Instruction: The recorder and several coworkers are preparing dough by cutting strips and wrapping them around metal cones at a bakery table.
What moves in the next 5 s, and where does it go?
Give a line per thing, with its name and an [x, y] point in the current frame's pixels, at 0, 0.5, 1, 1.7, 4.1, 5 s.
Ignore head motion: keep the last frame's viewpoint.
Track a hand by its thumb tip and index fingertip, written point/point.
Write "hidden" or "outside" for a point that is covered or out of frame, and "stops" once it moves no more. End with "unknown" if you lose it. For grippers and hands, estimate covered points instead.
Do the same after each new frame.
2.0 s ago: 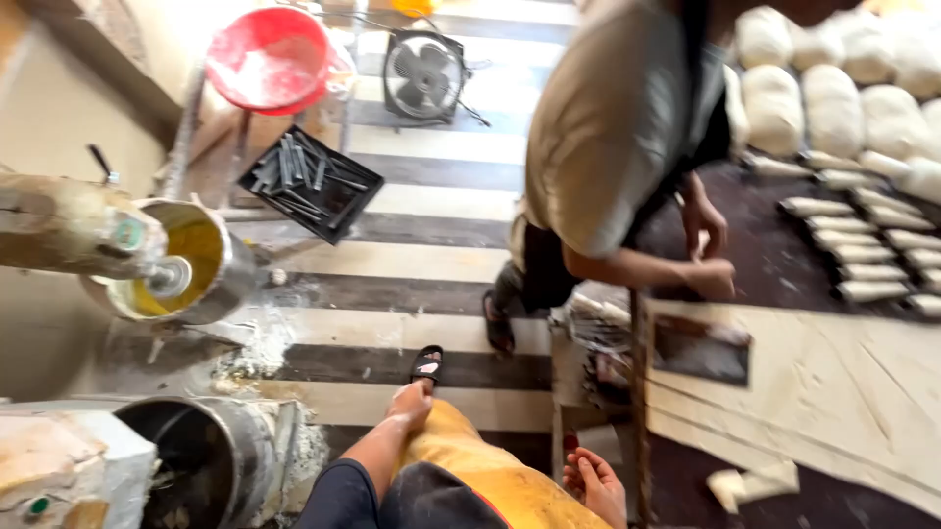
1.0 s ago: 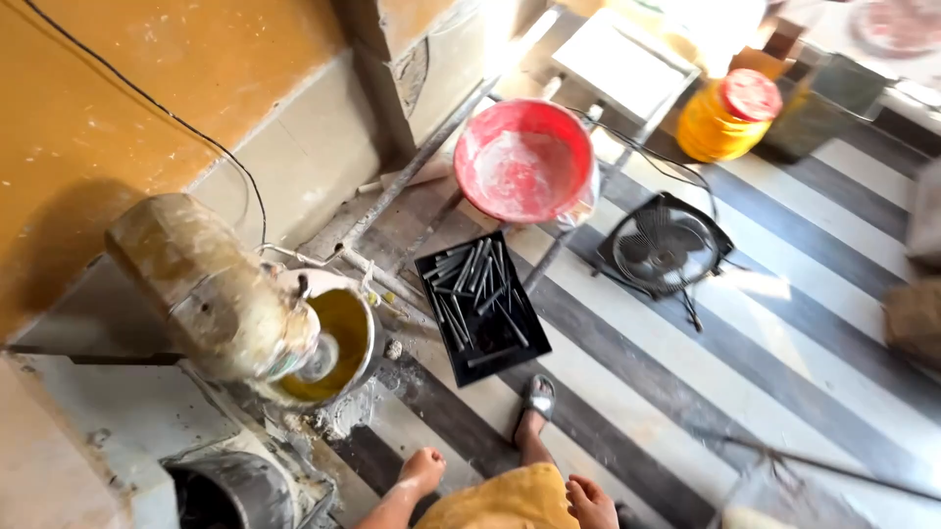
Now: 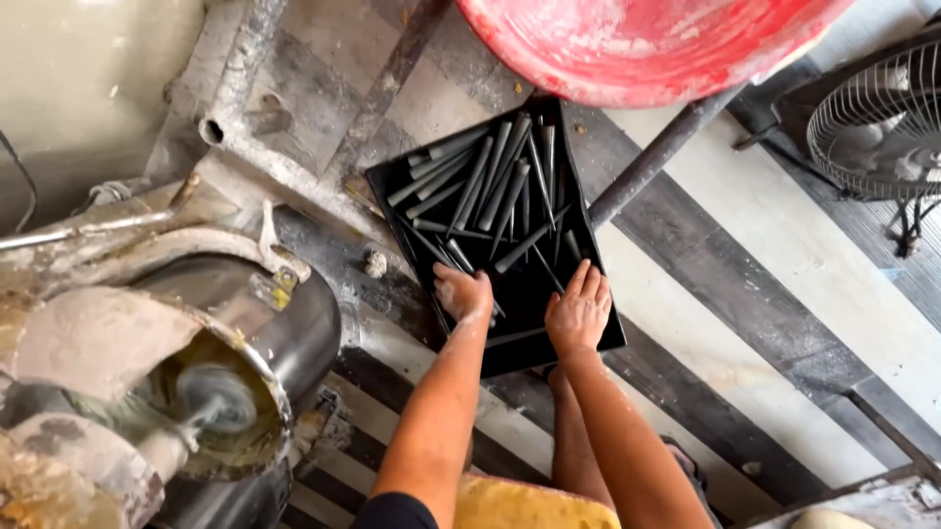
bunch of dark metal cones: [482, 188] [482, 188] [498, 181] [539, 180] outside outside
left hand: [481, 271]/[432, 265] [465, 298]/[450, 295] [476, 170]/[470, 134] [525, 221]/[487, 174] outside outside
right hand: [553, 295]/[590, 259] [562, 287]/[604, 258] [576, 269]/[590, 251] [527, 203]/[575, 189] outside outside

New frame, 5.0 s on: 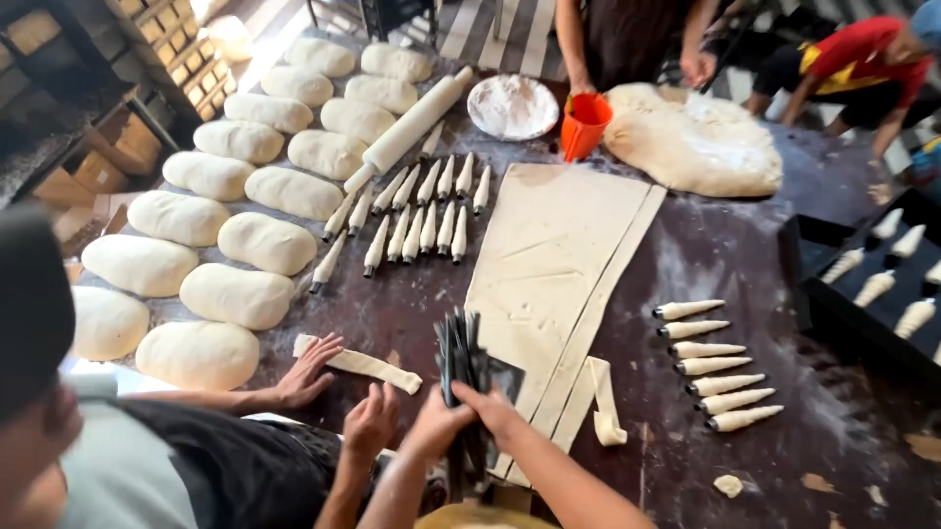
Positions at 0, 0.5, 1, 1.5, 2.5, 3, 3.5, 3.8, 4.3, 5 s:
bunch of dark metal cones: [462, 382] [473, 291] [496, 291] [491, 302] [466, 308] stops
single metal cone mold: hidden hidden hidden hidden [568, 366] [598, 351] [604, 405] [600, 399] [590, 416] [612, 408]
long dough strip: [604, 404] [604, 404] [604, 404] [590, 414] [592, 400] [595, 414] [591, 410] [584, 396] stops
left hand: [474, 400]/[467, 380] [474, 318]/[463, 302] [474, 322]/[463, 303] [467, 322]/[461, 317] [576, 395]/[570, 389] [591, 376]/[595, 377] [582, 415]/[585, 404] [586, 411]/[585, 394] [558, 416]/[577, 434] [590, 424]/[591, 405]
right hand: [456, 383]/[456, 374] [466, 298]/[468, 299] [525, 364]/[525, 356] [595, 446]/[599, 423] [616, 390]/[599, 389] [612, 409]/[599, 406] [624, 408]/[612, 398] [629, 393]/[617, 386] [631, 394]/[616, 388] [637, 399]/[620, 388]

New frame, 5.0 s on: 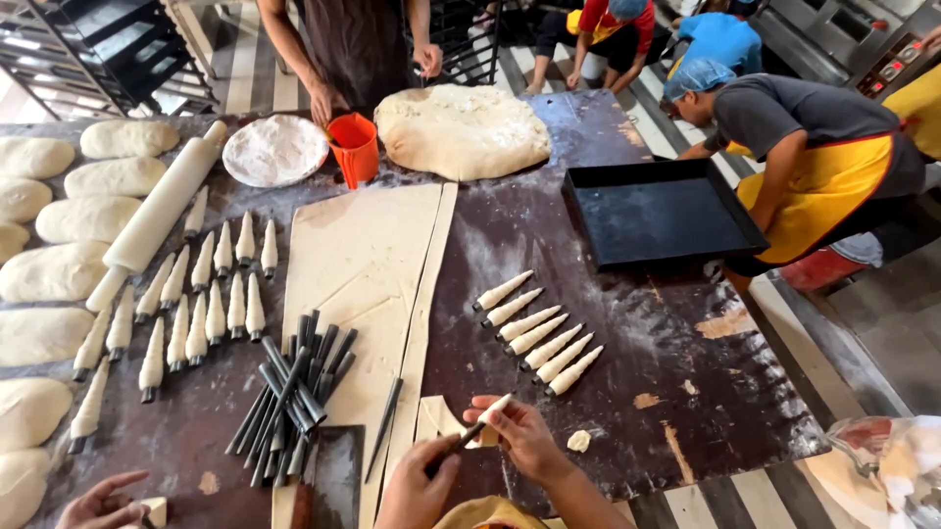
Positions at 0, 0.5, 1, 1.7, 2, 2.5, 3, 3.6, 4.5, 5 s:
single metal cone mold: [473, 429] [477, 423] [485, 416] [489, 417] [489, 415] [490, 417] [485, 411] [483, 407] [482, 399] [475, 392]
left hand: [455, 458]/[452, 438] [458, 455]/[450, 449] [456, 453]/[452, 443] [426, 433]/[437, 426] [427, 435]/[434, 438] [433, 440]/[435, 435] [426, 426]/[431, 421] [423, 428]/[423, 428] [425, 425]/[433, 430] [426, 428]/[432, 431]
right hand: [494, 409]/[478, 403] [490, 414]/[474, 410] [485, 424]/[471, 418] [479, 426]/[469, 413] [473, 427]/[465, 410] [464, 436]/[456, 415] [458, 431]/[449, 408] [449, 435]/[443, 411] [449, 434]/[440, 416] [453, 430]/[443, 419]

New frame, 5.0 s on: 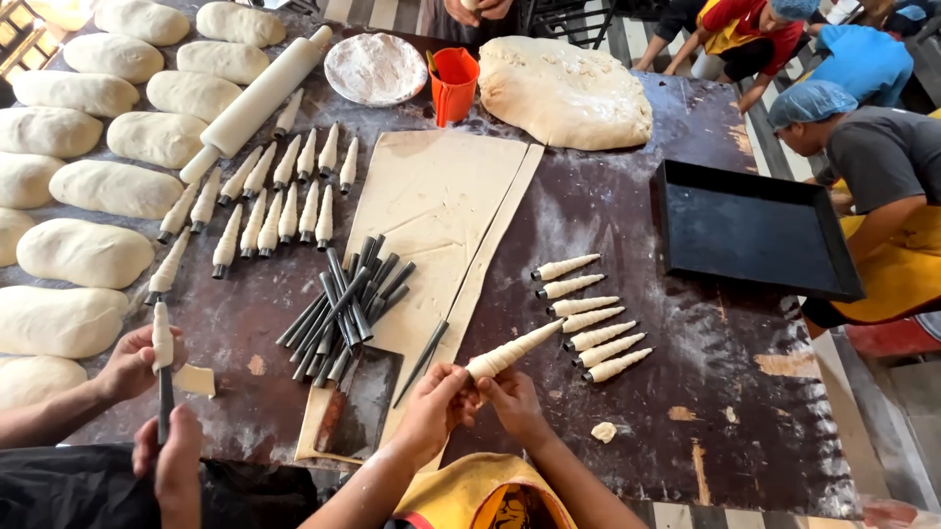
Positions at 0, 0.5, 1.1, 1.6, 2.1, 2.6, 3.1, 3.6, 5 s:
single metal cone mold: [510, 353] [511, 353] [469, 320] [525, 318] [576, 233] [566, 246] stops
single metal cone mold: [422, 360] [422, 360] [422, 360] [422, 360] [422, 360] [422, 360] [447, 307] [412, 343] [463, 375]
long dough strip: [485, 366] [474, 398] [448, 428] [473, 400] [482, 366] [482, 383] [471, 385] [466, 385] [478, 380]
left hand: [458, 372]/[463, 376] [473, 380]/[463, 375] [453, 345]/[444, 334] [513, 339]/[511, 312] [562, 247]/[561, 240] [406, 306]/[402, 298] [449, 332]/[450, 314] [414, 372]/[425, 345] [445, 395]/[457, 390]
right hand: [481, 381]/[473, 369] [480, 383]/[474, 370] [460, 396]/[454, 396] [501, 354]/[496, 352] [484, 372]/[492, 367] [511, 360]/[509, 360] [498, 354]/[487, 350] stops

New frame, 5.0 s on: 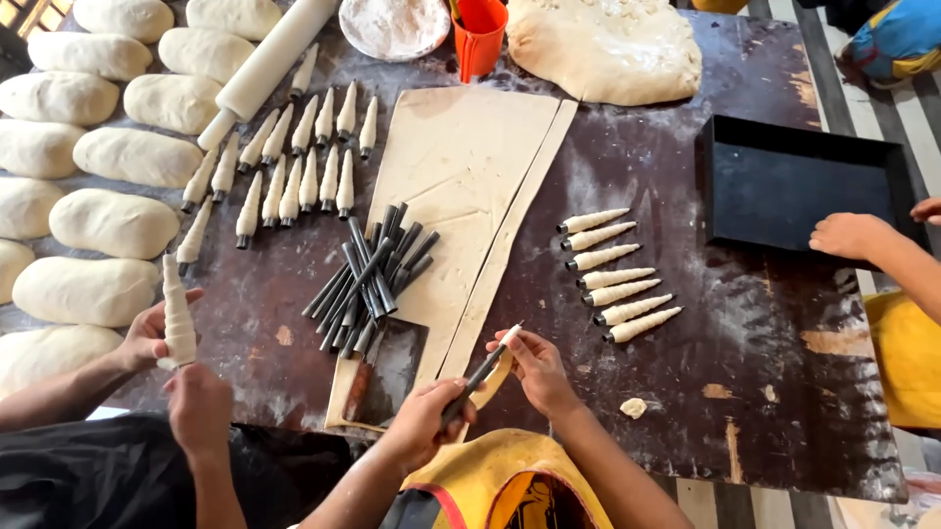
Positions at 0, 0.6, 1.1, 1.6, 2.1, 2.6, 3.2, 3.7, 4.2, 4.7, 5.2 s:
single metal cone mold: [479, 376] [478, 356] [477, 353] [481, 352] [485, 352] [491, 352] [506, 350] [516, 348] [518, 337] [506, 304] [455, 243]
long dough strip: [496, 376] [484, 380] [477, 380] [478, 373] [484, 368] [487, 369] [492, 363] [497, 361] [506, 342] [505, 311] [459, 263]
left hand: [463, 384]/[475, 378] [437, 362]/[443, 360] [434, 356]/[440, 354] [437, 347]/[448, 348] [443, 342]/[450, 344] [450, 349]/[455, 349] [456, 350]/[462, 350] [458, 348]/[462, 345] [466, 351]/[465, 350] [473, 350]/[470, 327] [442, 308]/[438, 292]
right hand: [515, 338]/[500, 336] [515, 343]/[501, 337] [509, 346]/[499, 335] [505, 349]/[495, 335] [507, 347]/[498, 333] [505, 349]/[496, 334] [498, 348]/[490, 335] [496, 350]/[489, 336] [497, 347]/[489, 335] [487, 336]/[482, 330] [536, 204]/[533, 201]

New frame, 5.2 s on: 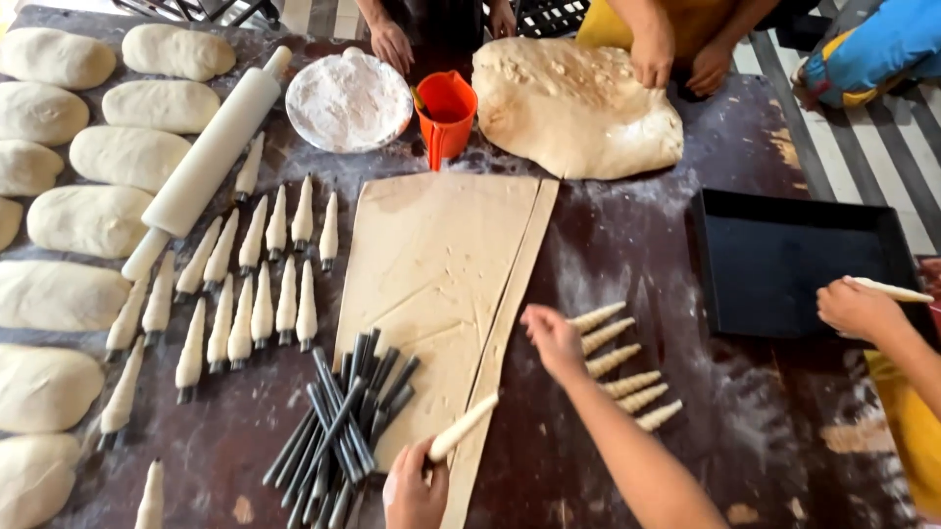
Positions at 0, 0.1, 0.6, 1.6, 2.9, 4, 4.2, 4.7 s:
single metal cone mold: [460, 428] [463, 440] [463, 436] [442, 484] [526, 519] outside outside [549, 520]
long dough strip: [462, 426] [465, 439] [465, 433] [442, 480] [531, 513] outside outside [551, 517]
long dough strip: [510, 316] [510, 316] [521, 261] [502, 492] [507, 509] [491, 481] [494, 489] [495, 503]
left hand: [441, 460]/[435, 440] [439, 462]/[436, 445] [439, 437]/[433, 429] outside/[445, 526] outside outside outside outside
right hand: [532, 315]/[527, 310] [535, 255]/[541, 257] [547, 223]/[544, 223] [530, 524]/[540, 508] outside outside outside outside

